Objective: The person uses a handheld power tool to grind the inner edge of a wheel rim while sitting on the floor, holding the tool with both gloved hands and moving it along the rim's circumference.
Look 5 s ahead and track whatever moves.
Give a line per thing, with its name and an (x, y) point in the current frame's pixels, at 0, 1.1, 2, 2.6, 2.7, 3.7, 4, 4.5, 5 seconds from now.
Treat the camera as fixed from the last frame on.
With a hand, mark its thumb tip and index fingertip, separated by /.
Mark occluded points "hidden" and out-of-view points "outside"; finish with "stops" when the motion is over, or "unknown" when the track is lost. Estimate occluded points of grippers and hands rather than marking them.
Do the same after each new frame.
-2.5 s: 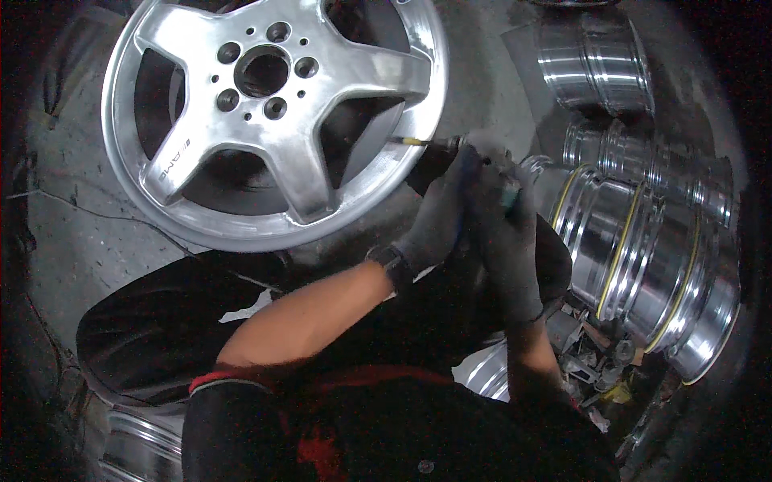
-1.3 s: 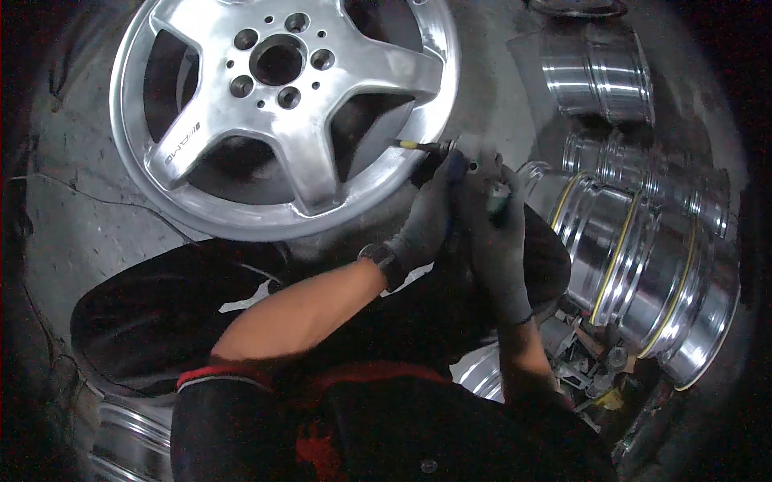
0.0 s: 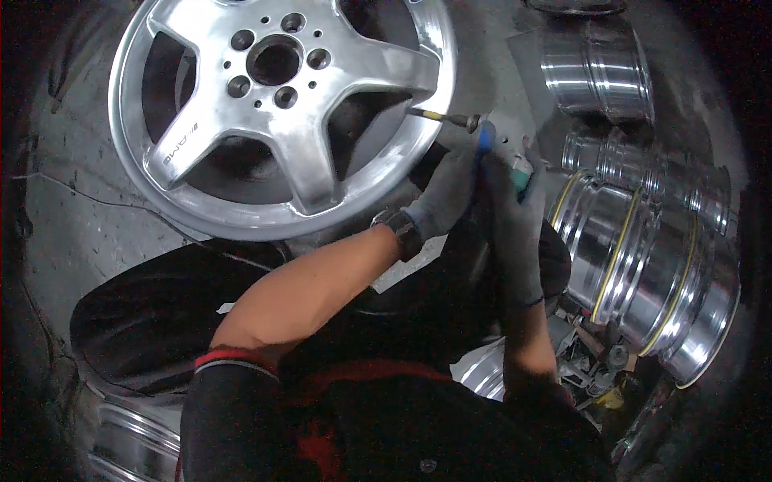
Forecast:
green angle grinder with sanding bit: (502, 166) (507, 171) (514, 163) (500, 178) (485, 183) (495, 155) (487, 169) (477, 184) (505, 167)
left hand: (472, 125)/(501, 151) (487, 130)/(511, 158) (490, 122)/(516, 150) (478, 140)/(501, 159) (469, 144)/(496, 160) (468, 118)/(501, 134) (461, 129)/(496, 139) (457, 149)/(489, 155) (482, 127)/(507, 139)
right hand: (492, 159)/(517, 143) (493, 167)/(512, 150) (501, 169)/(521, 146) (484, 177)/(507, 152) (474, 186)/(499, 161) (478, 158)/(510, 133) (468, 174)/(504, 141) (460, 189)/(494, 159) (493, 163)/(516, 141)

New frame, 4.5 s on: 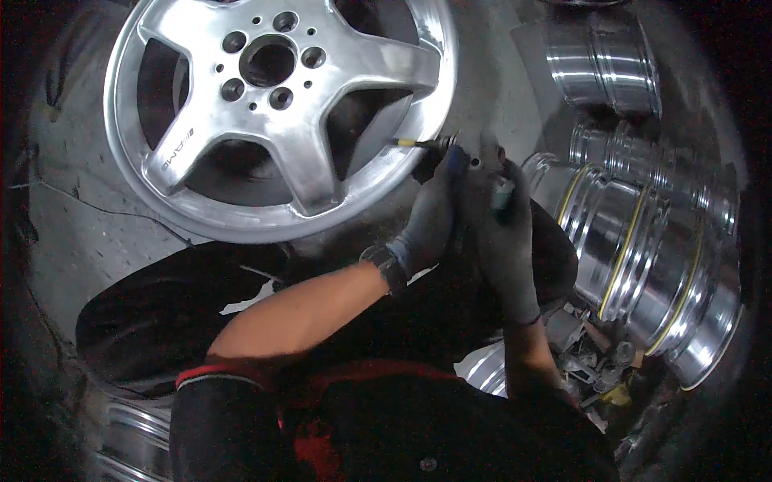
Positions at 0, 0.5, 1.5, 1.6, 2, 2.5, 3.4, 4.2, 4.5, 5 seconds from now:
green angle grinder with sanding bit: (479, 183) (507, 164) (508, 173) (514, 164) (511, 171) (509, 169) (513, 168) (516, 168) (490, 190) (485, 183)
left hand: (456, 147)/(490, 152) (483, 124)/(509, 135) (486, 128)/(517, 155) (490, 120)/(514, 148) (494, 133)/(519, 145) (476, 122)/(511, 150) (487, 122)/(519, 152) (499, 123)/(525, 162) (464, 149)/(498, 168) (465, 140)/(498, 153)
right hand: (461, 188)/(496, 156) (494, 161)/(519, 137) (498, 168)/(512, 148) (505, 159)/(519, 140) (503, 167)/(518, 143) (509, 154)/(510, 144) (504, 158)/(521, 143) (510, 158)/(519, 144) (479, 192)/(502, 165) (472, 184)/(495, 158)

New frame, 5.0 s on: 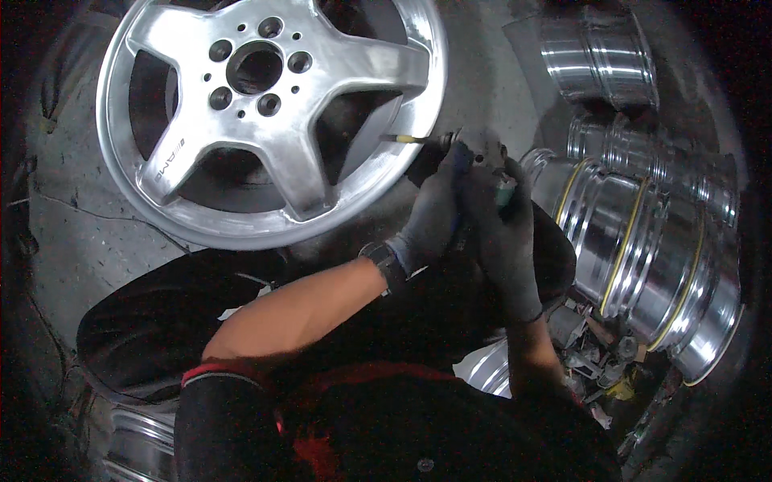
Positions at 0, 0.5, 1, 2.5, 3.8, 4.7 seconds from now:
green angle grinder with sanding bit: (480, 183) (485, 166) (489, 155) (480, 159) (487, 181) (489, 197)
left hand: (458, 139)/(493, 151) (460, 123)/(493, 135) (461, 113)/(497, 120) (448, 116)/(487, 121) (468, 142)/(493, 151) (477, 154)/(502, 173)
right hand: (467, 184)/(491, 157) (470, 168)/(501, 139) (475, 157)/(502, 129) (471, 159)/(498, 128) (483, 180)/(500, 153) (488, 194)/(499, 174)

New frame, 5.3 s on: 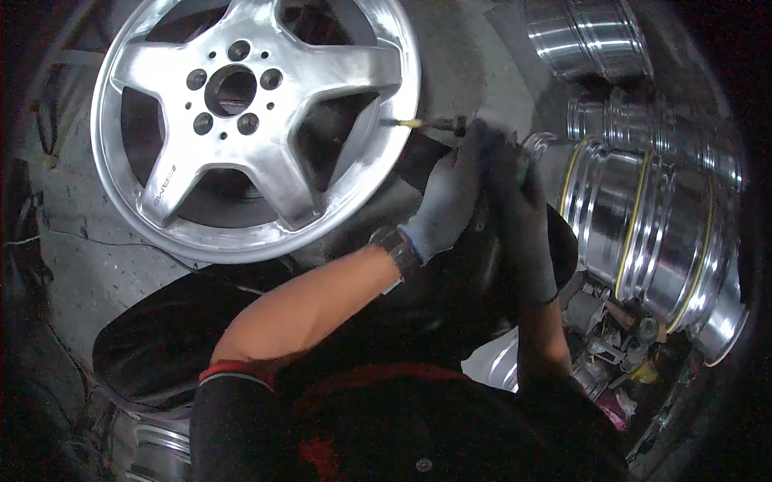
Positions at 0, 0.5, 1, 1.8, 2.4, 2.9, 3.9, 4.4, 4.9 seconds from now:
green angle grinder with sanding bit: (495, 166) (490, 162) (476, 173) (470, 185) (457, 197) (461, 196) (453, 210) (468, 166) (467, 157)
left hand: (477, 122)/(498, 144) (467, 119)/(491, 132) (455, 128)/(483, 135) (447, 138)/(479, 151) (425, 155)/(452, 153) (441, 159)/(457, 148) (437, 177)/(446, 165) (438, 130)/(468, 132) (437, 119)/(467, 119)
right hand: (492, 161)/(501, 139) (479, 162)/(498, 135) (463, 172)/(490, 146) (466, 180)/(486, 150) (443, 199)/(472, 164) (451, 190)/(483, 160) (446, 205)/(471, 179) (457, 163)/(491, 138) (448, 160)/(487, 127)

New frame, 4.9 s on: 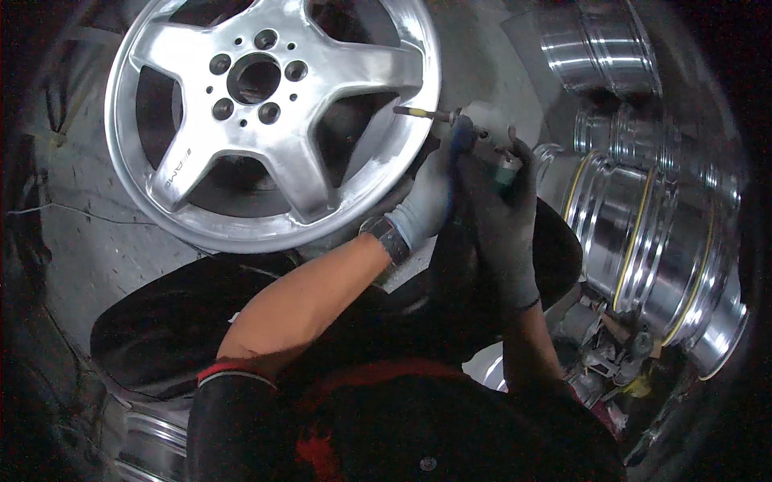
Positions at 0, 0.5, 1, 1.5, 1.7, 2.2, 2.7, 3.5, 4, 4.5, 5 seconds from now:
green angle grinder with sanding bit: (481, 163) (475, 172) (472, 186) (459, 184) (461, 183) (485, 149) (481, 149) (491, 175) (505, 165) (508, 174) (541, 222)
left hand: (455, 124)/(482, 127) (440, 134)/(472, 136) (445, 151)/(474, 150) (428, 146)/(460, 149) (432, 144)/(468, 147) (454, 110)/(489, 116) (444, 112)/(485, 119) (466, 128)/(500, 142) (484, 118)/(511, 145) (495, 132)/(516, 158) (550, 183)/(545, 190)
right hand: (465, 164)/(502, 135) (455, 183)/(491, 150) (454, 196)/(486, 162) (448, 192)/(476, 155) (447, 187)/(484, 155) (467, 155)/(503, 121) (461, 155)/(501, 120) (482, 174)/(506, 149) (496, 161)/(511, 140) (499, 174)/(516, 150) (541, 231)/(537, 199)

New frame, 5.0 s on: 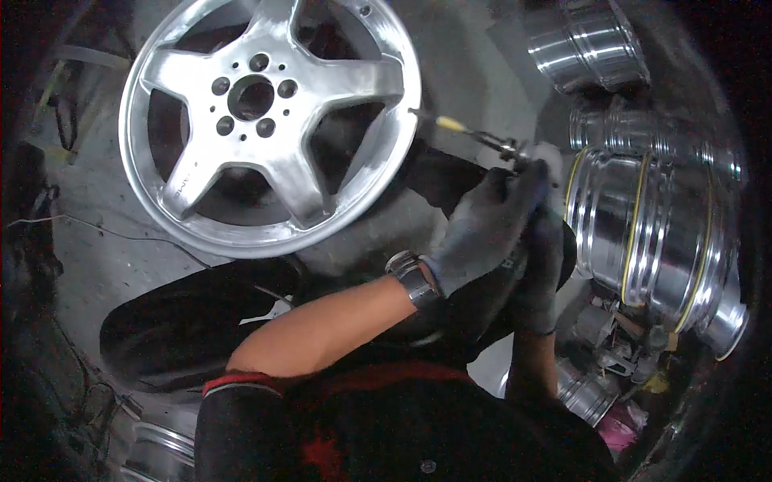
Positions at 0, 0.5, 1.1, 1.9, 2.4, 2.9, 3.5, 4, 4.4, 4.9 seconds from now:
green angle grinder with sanding bit: (528, 211) (565, 242) (581, 274) (551, 220) (549, 224) (551, 235) (554, 242) (386, 302) (339, 336) (320, 343)
silver five-spoke wheel rim: (253, 102) (253, 102) (253, 102) (256, 93) (256, 98) (272, 96) (266, 99) stops
left hand: (530, 169)/(530, 180) (501, 329)/(503, 275) (269, 199)/(271, 191) (199, 210)/(194, 216) (197, 215)/(190, 216) (173, 189)/(166, 194) (167, 190)/(161, 196) (222, 254)/(240, 245) (262, 324)/(309, 300) (269, 310)/(302, 298)
right hand: (528, 218)/(524, 190) (598, 256)/(548, 201) (630, 303)/(592, 207) (611, 251)/(533, 143) (613, 253)/(530, 148) (620, 266)/(529, 154) (584, 267)/(542, 157) (389, 320)/(383, 250) (355, 349)/(347, 283) (355, 354)/(330, 303)

